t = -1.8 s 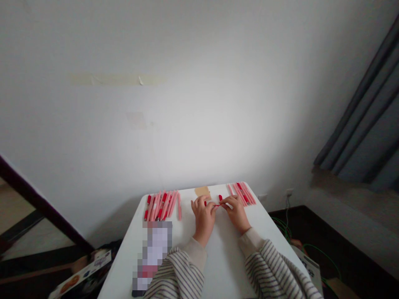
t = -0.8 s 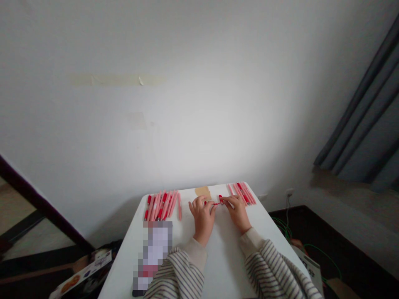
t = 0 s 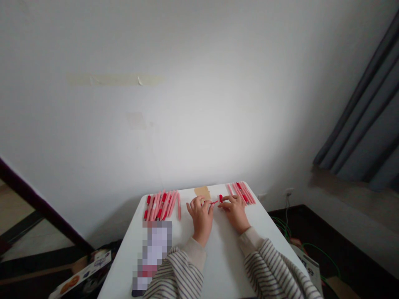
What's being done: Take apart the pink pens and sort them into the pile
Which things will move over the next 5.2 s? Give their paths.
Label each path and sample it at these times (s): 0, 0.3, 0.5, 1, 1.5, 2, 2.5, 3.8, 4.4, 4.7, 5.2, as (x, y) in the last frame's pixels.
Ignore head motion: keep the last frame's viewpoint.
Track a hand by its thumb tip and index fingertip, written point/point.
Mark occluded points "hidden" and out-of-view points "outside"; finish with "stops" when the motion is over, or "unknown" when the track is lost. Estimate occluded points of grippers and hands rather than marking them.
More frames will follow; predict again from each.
red pen cap with clip: (221, 199) (222, 199) (223, 200) (222, 200) (223, 200) (220, 203) (219, 205) (223, 200) (218, 208) stops
right hand: (223, 206)/(218, 207) (222, 207)/(217, 207) (222, 208)/(217, 208) (224, 201)/(219, 200) (223, 200)/(220, 199) (221, 203)/(217, 201) (219, 204)/(216, 203) (223, 201)/(220, 197) (219, 208)/(214, 210) (220, 208)/(214, 211) (222, 207)/(216, 202)

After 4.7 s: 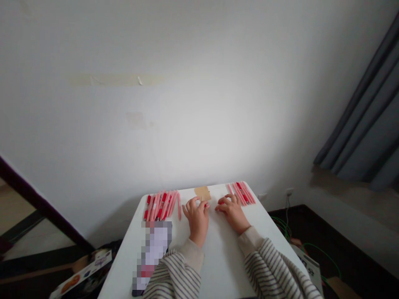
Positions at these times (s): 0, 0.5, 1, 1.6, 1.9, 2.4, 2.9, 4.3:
red pen cap with clip: (218, 208) (220, 205) (221, 202) stops
right hand: (220, 208)/(215, 211) (223, 207)/(216, 202) (226, 207)/(221, 201) (222, 207)/(217, 203) (221, 208)/(217, 206) (221, 205)/(218, 204) stops

